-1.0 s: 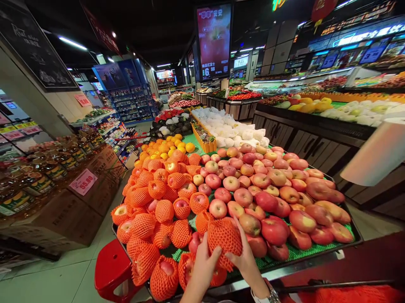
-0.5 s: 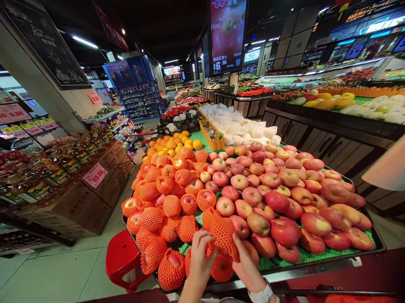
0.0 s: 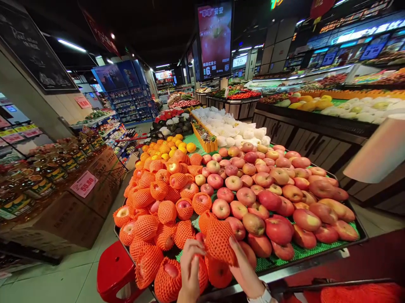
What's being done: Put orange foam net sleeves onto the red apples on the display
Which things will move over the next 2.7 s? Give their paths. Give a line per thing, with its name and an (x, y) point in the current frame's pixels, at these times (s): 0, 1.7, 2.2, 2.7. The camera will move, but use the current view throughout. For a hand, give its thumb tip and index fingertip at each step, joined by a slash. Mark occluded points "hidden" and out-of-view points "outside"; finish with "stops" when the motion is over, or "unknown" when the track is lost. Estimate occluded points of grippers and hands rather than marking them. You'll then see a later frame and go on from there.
apple in orange foam net: (220, 240) (229, 254) (218, 249) (217, 249)
left hand: (197, 252)/(205, 252) (221, 232)/(220, 222) unknown

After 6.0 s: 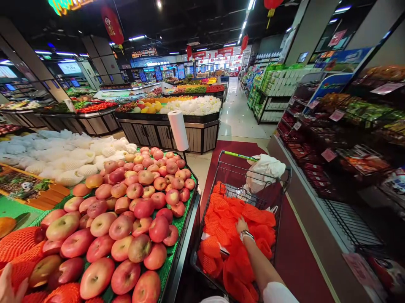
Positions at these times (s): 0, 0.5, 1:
orange foam net sleeve: hidden (222, 236) outside
right hand: (233, 211)/(234, 211) (227, 229)/(223, 224) unknown

